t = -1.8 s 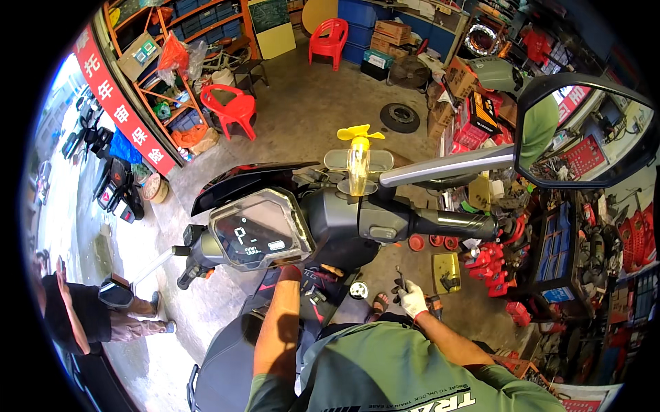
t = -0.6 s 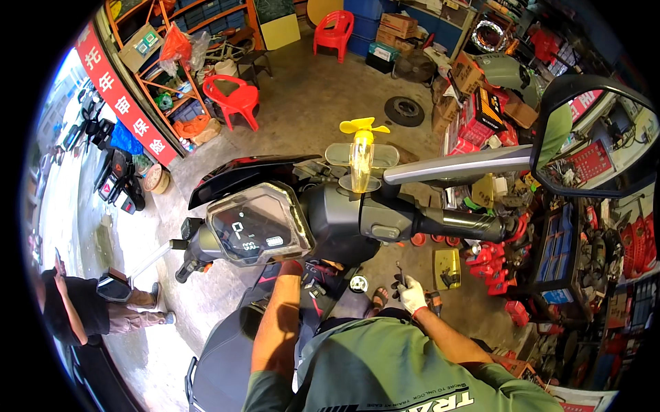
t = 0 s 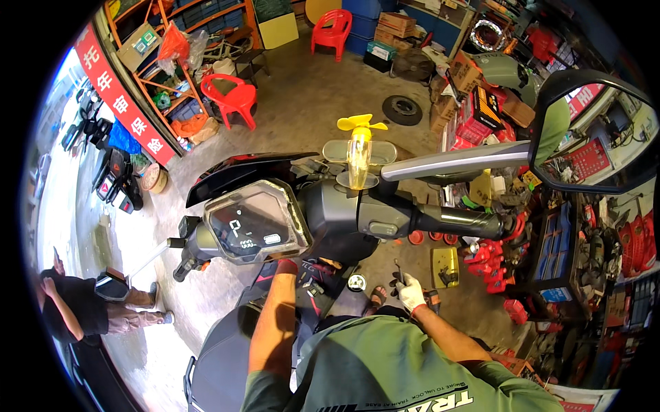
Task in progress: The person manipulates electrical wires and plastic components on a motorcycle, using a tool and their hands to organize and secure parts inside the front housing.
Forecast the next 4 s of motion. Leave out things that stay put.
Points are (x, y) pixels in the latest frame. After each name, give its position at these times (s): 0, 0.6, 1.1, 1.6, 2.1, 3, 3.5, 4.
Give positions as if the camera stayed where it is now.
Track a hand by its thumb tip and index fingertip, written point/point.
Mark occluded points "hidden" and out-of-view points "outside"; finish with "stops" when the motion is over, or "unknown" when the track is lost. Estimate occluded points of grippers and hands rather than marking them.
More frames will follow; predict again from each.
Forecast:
slim metal wrench: (399, 272) (393, 276) (349, 262) (335, 242) (331, 237) (340, 241) hidden hidden
right hand: (397, 283)/(395, 275) (396, 286)/(392, 279) (360, 271)/(351, 268) (345, 242)/(338, 249) (345, 240)/(339, 249) (358, 252)/(353, 254) (355, 236)/(352, 234) (353, 243)/(346, 232)

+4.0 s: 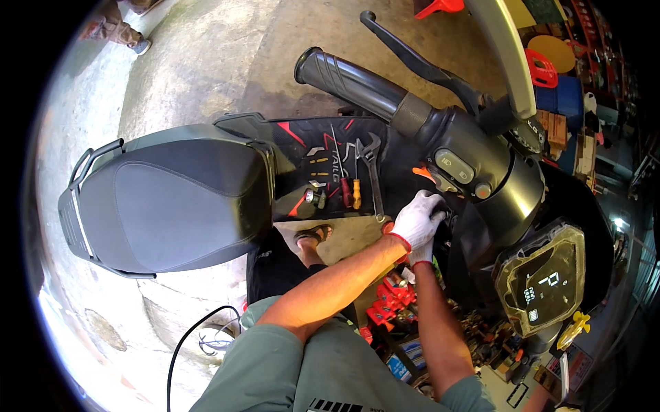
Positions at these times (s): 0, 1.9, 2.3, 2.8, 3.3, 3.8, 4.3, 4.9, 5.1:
slim metal wrench: hidden (438, 245) (443, 245) (443, 246) (426, 258) (413, 267) (411, 267) (406, 274) (405, 274)
right hand: (406, 223)/(412, 209) (433, 268)/(430, 261) (451, 277)/(446, 269) (443, 274)/(440, 268) (410, 242)/(419, 229) (400, 280)/(399, 270) (395, 284)/(395, 276) stops

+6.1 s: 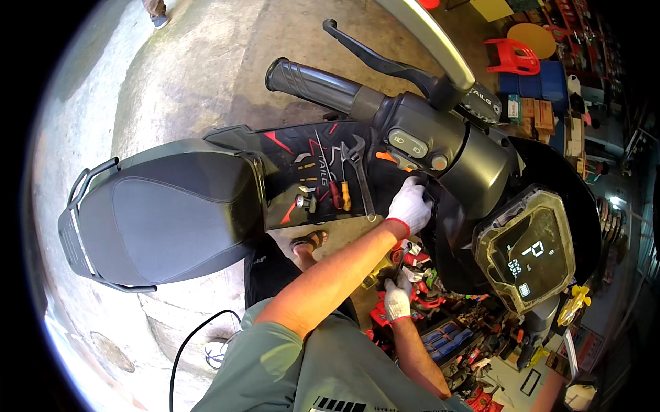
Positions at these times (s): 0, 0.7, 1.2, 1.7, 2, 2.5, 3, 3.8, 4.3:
slim metal wrench: (399, 267) (399, 267) (400, 266) (388, 267) (386, 264) (383, 264) (391, 263) (421, 229) (425, 232)
left hand: (429, 203)/(425, 191) (425, 206)/(420, 195) (429, 206)/(421, 198) (420, 210)/(415, 202) (416, 208)/(412, 201) (413, 207)/(411, 201) (409, 209)/(409, 203) (420, 204)/(417, 195) (429, 205)/(424, 197)
right hand: (387, 280)/(384, 271) (387, 279)/(384, 271) (387, 280)/(384, 270) (382, 278)/(376, 267) (381, 280)/(373, 270) (376, 278)/(371, 267) (382, 266)/(379, 256) (415, 245)/(409, 245) (420, 250)/(420, 244)

